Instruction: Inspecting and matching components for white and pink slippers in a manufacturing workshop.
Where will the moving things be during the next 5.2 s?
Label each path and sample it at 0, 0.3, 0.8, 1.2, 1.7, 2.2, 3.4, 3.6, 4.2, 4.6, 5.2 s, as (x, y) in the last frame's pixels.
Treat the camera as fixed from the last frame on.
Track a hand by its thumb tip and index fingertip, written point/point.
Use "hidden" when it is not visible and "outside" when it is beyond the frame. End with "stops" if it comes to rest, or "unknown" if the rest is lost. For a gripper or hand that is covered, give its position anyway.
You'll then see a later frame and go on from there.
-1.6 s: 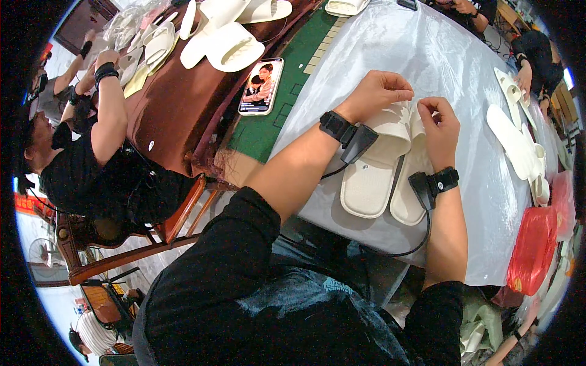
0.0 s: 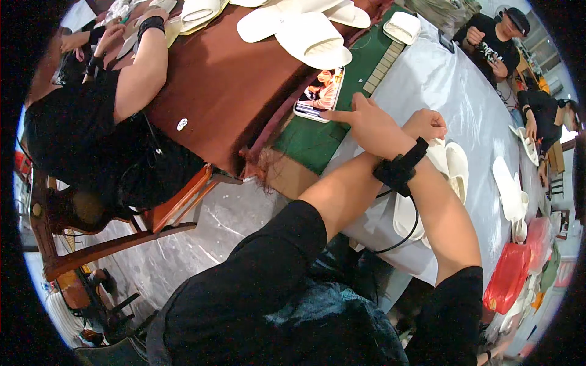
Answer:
pair of white slippers: (441, 174) (441, 174) (441, 174) (441, 174) (441, 174) (441, 174) (425, 182) (449, 192) (521, 276) (520, 284) (520, 284)
left hand: (446, 132)/(443, 132) (446, 132)/(443, 132) (445, 126)/(442, 128) (445, 124)/(442, 125) (445, 125)/(443, 125) (444, 124)/(441, 125) outside (105, 152)/(100, 163) (451, 180)/(447, 180) (473, 211)/(472, 208) (340, 19)/outside
right hand: (359, 124)/(325, 113) (357, 123)/(327, 110) (354, 110)/(330, 98) (357, 115)/(323, 96) (355, 116)/(326, 98) (356, 117)/(325, 97) (420, 185)/(427, 174) (446, 188)/(455, 178) (519, 276)/(523, 275) (488, 233)/(490, 210) (478, 177)/(469, 179)

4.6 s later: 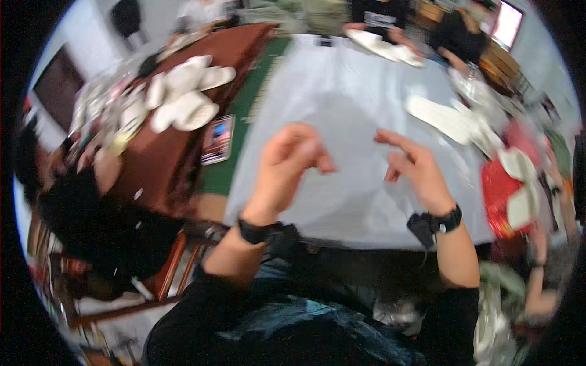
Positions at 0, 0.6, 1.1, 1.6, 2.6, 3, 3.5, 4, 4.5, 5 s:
white slide slipper: hidden (176, 78) (145, 80) (121, 12) (293, 175) (278, 198) (313, 205) (289, 200) (277, 184) (295, 199)
white slide slipper: hidden hidden hidden hidden (345, 173) (325, 185) (360, 202) (355, 214) (354, 210) (355, 208)
left hand: (309, 142)/(312, 142) (191, 89)/(184, 74) (148, 88)/(145, 90) (117, 28)/(121, 19) (242, 153)/(257, 154) (238, 174)/(239, 166) (330, 219)/(323, 179) (285, 201)/(273, 180) (273, 207)/(271, 178) (283, 214)/(282, 185)
right hand: (394, 156)/(384, 137) (364, 122)/(359, 130) (387, 129)/(382, 135) (381, 130)/(376, 136) (366, 161)/(368, 161) (358, 191)/(370, 188) (391, 223)/(400, 229) (385, 234)/(394, 237) (362, 249)/(390, 226) (355, 260)/(388, 239)

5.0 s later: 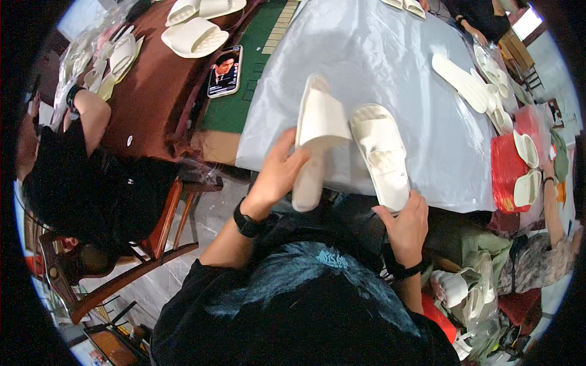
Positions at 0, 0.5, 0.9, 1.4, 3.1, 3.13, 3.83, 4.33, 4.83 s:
white slide slipper: (317, 139) (365, 121) stops
white slide slipper: (381, 156) (399, 120) stops
left hand: (307, 155)/(305, 123) (342, 112)/(346, 84) (375, 177)/(392, 153) (363, 147)/(366, 162) (358, 69)/(346, 69) (360, 70)/(350, 69) (395, 79)/(398, 80) (392, 60)/(395, 63) (372, 60)/(372, 58)
right hand: (376, 211)/(410, 192) (393, 159)/(418, 155) (394, 170)/(398, 160) (373, 178)/(377, 167) (388, 114)/(392, 114) (388, 115)/(392, 114) (390, 120)/(393, 117) (419, 66)/(418, 56) (390, 63)/(388, 65)

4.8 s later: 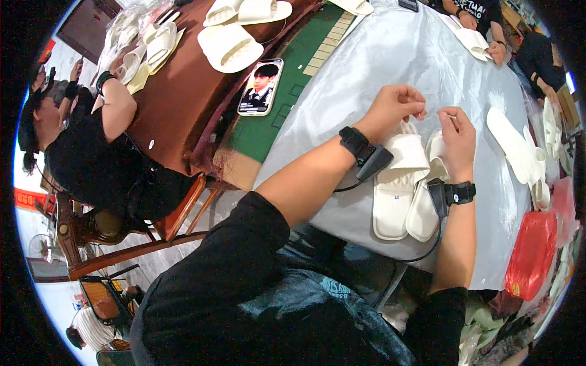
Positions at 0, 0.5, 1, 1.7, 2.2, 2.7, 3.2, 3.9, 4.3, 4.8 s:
white slide slipper: (399, 181) (399, 181) (399, 181) (399, 181) (399, 181) (399, 181) (399, 181) (444, 163) (546, 237) (546, 246)
white slide slipper: (430, 186) (430, 186) (430, 186) (430, 186) (430, 186) (430, 186) (430, 186) (488, 170) (546, 271) (540, 285)
right hand: (442, 114)/(439, 116) (433, 122)/(433, 123) stops

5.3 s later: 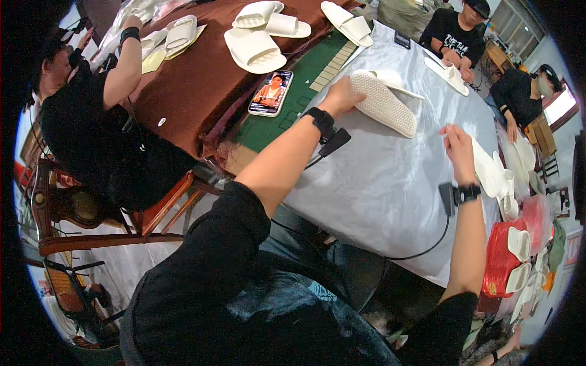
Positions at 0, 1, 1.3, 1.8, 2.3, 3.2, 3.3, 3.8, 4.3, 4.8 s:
white slide slipper: (383, 103) (361, 179) (399, 185) (381, 176) (387, 175) (388, 168) stops
white slide slipper: (396, 83) (414, 168) (432, 166) (420, 183) stops
left hand: (364, 96)/(356, 87) (365, 153)/(372, 130) (405, 167)/(412, 145) (364, 138)/(364, 114) (394, 160)/(401, 139) (387, 199)/(382, 203) (385, 200)/(379, 207) (395, 210)/(386, 217) (391, 202)/(382, 210) (393, 197)/(383, 201)
right hand: (448, 125)/(441, 135) (423, 167)/(427, 180) (457, 166)/(447, 174) (438, 176)/(443, 165) (446, 200)/(437, 207) (399, 224)/(401, 220) (402, 230)/(404, 226) (392, 244)/(396, 240) (384, 242)/(387, 236) (383, 233)/(384, 229)

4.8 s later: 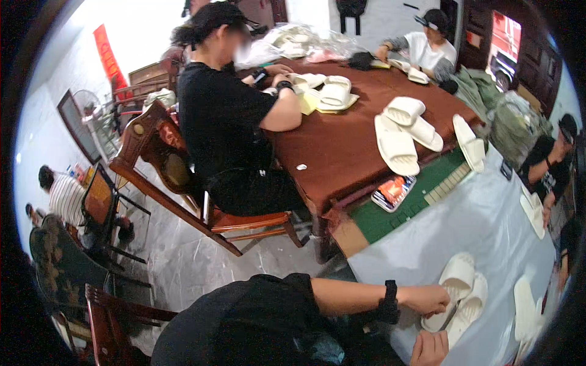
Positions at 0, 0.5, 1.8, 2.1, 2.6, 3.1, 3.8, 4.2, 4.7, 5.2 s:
left hand: (443, 311)/(434, 311) (443, 303)/(445, 301) (415, 314)/(426, 313) (416, 309)/(426, 309) (414, 309)/(425, 308) (416, 307)/(424, 306) (438, 264)/(444, 259) (460, 247)/(453, 242) (463, 244)/(460, 240) (458, 243)/(456, 241)
right hand: (422, 335)/(424, 333) (435, 330)/(436, 328) (423, 325)/(427, 322) (419, 323)/(425, 318) (417, 324)/(424, 318) (420, 316)/(426, 313) (458, 322)/(460, 321) (459, 304)/(461, 307) stops

